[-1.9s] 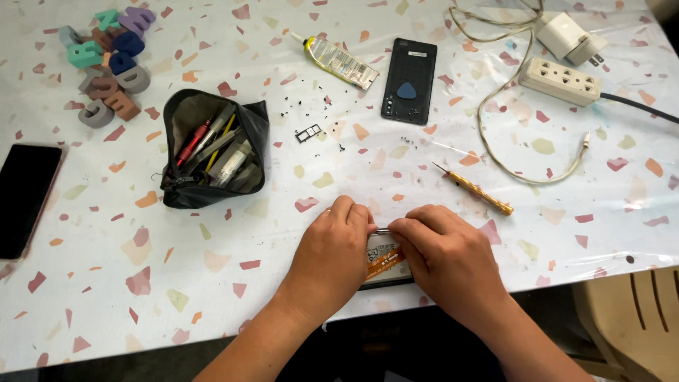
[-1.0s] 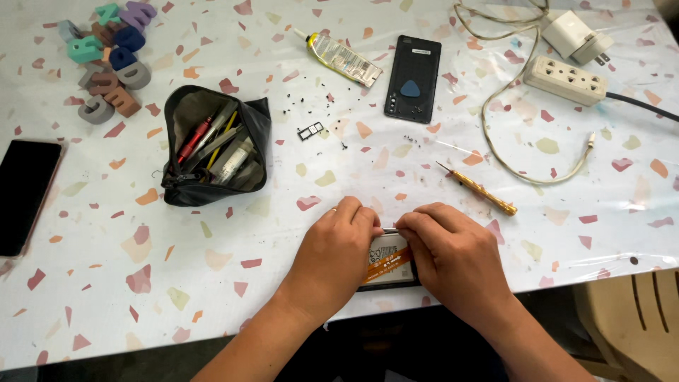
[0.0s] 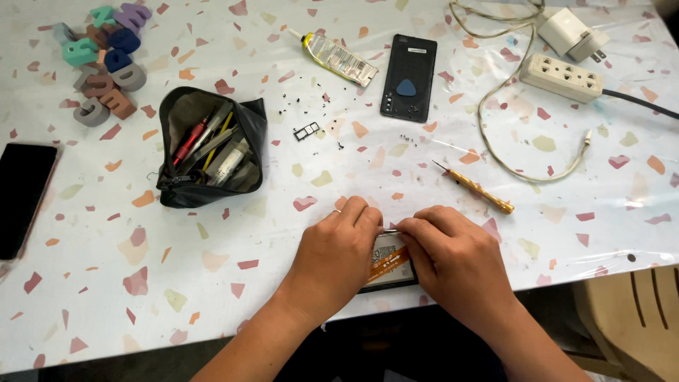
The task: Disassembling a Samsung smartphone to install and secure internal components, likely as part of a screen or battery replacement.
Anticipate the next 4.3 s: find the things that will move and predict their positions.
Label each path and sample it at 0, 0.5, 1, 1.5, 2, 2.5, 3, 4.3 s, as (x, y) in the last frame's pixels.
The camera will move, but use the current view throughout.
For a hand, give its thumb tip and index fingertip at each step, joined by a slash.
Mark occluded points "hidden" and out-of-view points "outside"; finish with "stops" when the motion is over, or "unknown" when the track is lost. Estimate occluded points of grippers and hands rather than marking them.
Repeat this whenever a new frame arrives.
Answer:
metal tweezers: (403, 232) (399, 233) (402, 232) (408, 229) (430, 249) (441, 233) (420, 235) (412, 233)
left hand: (363, 224)/(370, 231) (365, 223)/(371, 231) (369, 222)/(368, 230) (375, 225)/(374, 226) (378, 237)/(375, 237) (275, 88)/(282, 76) (328, 188)/(326, 176) (383, 286)/(369, 227)
right hand: (411, 232)/(401, 227) (408, 231)/(399, 232) (411, 227)/(404, 227) (415, 225)/(406, 224) (424, 247)/(409, 243) (435, 233)/(427, 222) (423, 238)/(416, 231) (416, 226)/(410, 230)

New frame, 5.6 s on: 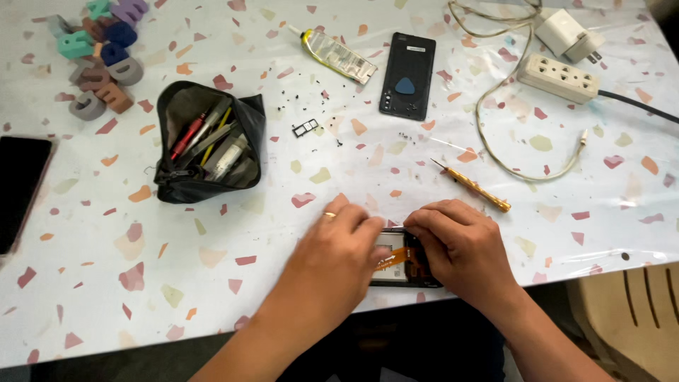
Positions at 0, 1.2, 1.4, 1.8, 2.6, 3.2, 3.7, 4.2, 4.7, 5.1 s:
left hand: (387, 258)/(380, 233) (390, 222)/(382, 226) (389, 221)/(382, 226) (389, 220)/(383, 226) (387, 218)/(382, 224) (388, 225)/(380, 228) (386, 222)/(378, 228) (385, 222)/(378, 229) stops
right hand: (419, 222)/(410, 224) (430, 229)/(422, 227) (423, 230)/(415, 228) (415, 229)/(408, 226) (414, 227)/(405, 227) (415, 226)/(409, 227) (414, 231)/(407, 229) (408, 232)/(401, 232) stops

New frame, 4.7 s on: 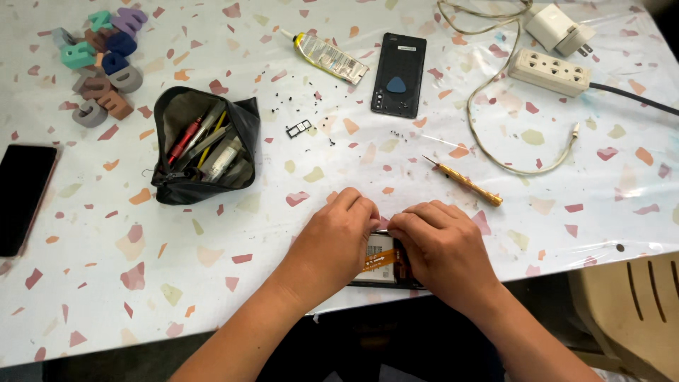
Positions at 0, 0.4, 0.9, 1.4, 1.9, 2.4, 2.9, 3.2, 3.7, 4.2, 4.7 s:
left hand: (375, 216)/(369, 225) (372, 220)/(372, 225) (373, 228)/(365, 231) (353, 235)/(356, 246) (361, 229)/(364, 236) (367, 226)/(366, 235) (370, 225)/(362, 229) (371, 224)/(363, 230) (370, 233)/(361, 235) (367, 232)/(360, 237) (367, 228)/(364, 236)
right hand: (397, 226)/(391, 228) (396, 225)/(390, 225) (408, 224)/(402, 222) (399, 232)/(397, 230) (394, 231)/(393, 228) (391, 231)/(388, 229) (390, 228)/(386, 230) (390, 227)/(385, 228) (392, 228)/(387, 227) (410, 226)/(406, 224) (389, 233)/(384, 228)

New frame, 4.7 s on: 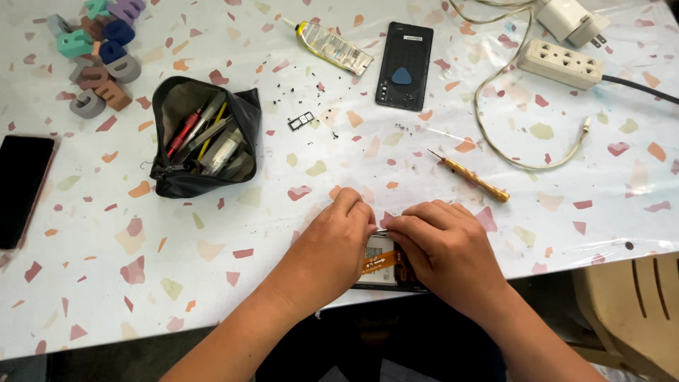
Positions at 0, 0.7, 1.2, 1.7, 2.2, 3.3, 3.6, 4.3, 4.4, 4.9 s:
metal tweezers: (395, 231) (392, 229) (396, 222) (444, 208) (459, 199) (429, 239) (423, 236) stops
left hand: (371, 224)/(367, 232) (371, 223)/(364, 228) (373, 224)/(368, 224) (335, 120)/(312, 145) (272, 96)/(287, 86) (362, 288)/(362, 229) (364, 285)/(362, 225) (366, 286)/(363, 230) (365, 286)/(365, 234) (365, 286)/(359, 236)
right hand: (394, 230)/(388, 225) (391, 224)/(386, 226) (397, 220)/(389, 220) (445, 201)/(435, 201) (453, 202)/(448, 187) (437, 243)/(425, 235) (436, 238)/(423, 233) (427, 232)/(419, 232) stops

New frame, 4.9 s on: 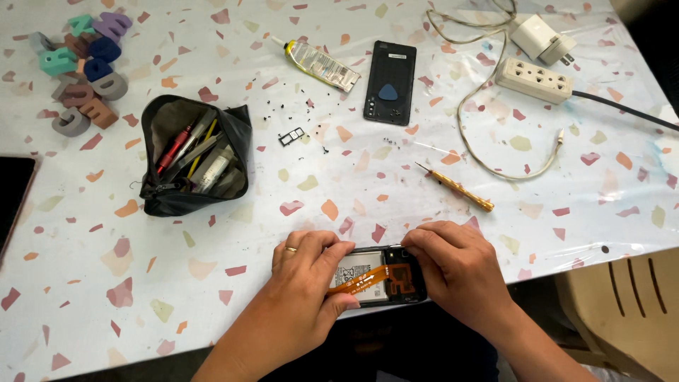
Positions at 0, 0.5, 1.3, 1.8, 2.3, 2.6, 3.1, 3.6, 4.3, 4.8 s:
metal tweezers: (411, 246) (409, 248) (412, 248) (415, 249) (428, 249) (417, 249) (407, 249) stops
left hand: (358, 298)/(351, 248) (376, 260)/(387, 235) (364, 255)/(381, 256) (372, 252)/(378, 250) (361, 252)/(374, 247) (370, 244)/(375, 244) (374, 243)/(374, 246) stops
right hand: (416, 243)/(409, 244) (417, 244)/(408, 243) (419, 242)/(409, 243) (424, 249)/(414, 243) (430, 248)/(426, 241) (421, 252)/(413, 244) (410, 250)/(404, 245) (412, 245)/(406, 243) (410, 251)/(404, 247) (411, 253)/(403, 250)

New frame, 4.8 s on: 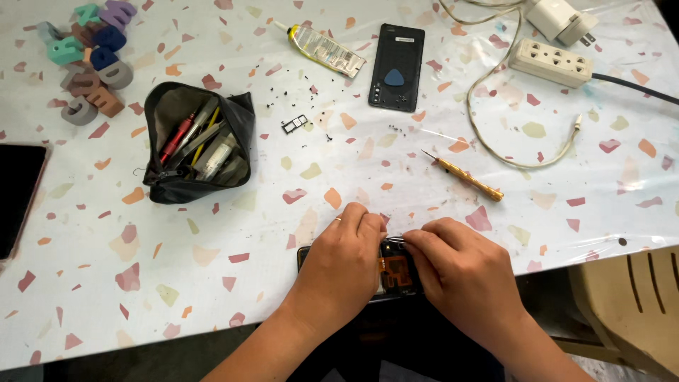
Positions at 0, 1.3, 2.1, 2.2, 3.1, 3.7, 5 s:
metal tweezers: (411, 239) (411, 227) (399, 237) (401, 236) (398, 236) (401, 235) (394, 233)
left hand: (379, 231)/(379, 232) (377, 227)/(379, 218) (362, 212)/(359, 228) (361, 212)/(359, 228) (368, 219)/(369, 224) (379, 232)/(371, 239) (363, 228)/(364, 233)
right hand: (414, 243)/(406, 240) (410, 228)/(404, 221) (401, 239)/(395, 237) (402, 237)/(396, 235) (402, 232)/(397, 234) (405, 232)/(399, 232) (393, 233)/(386, 229)

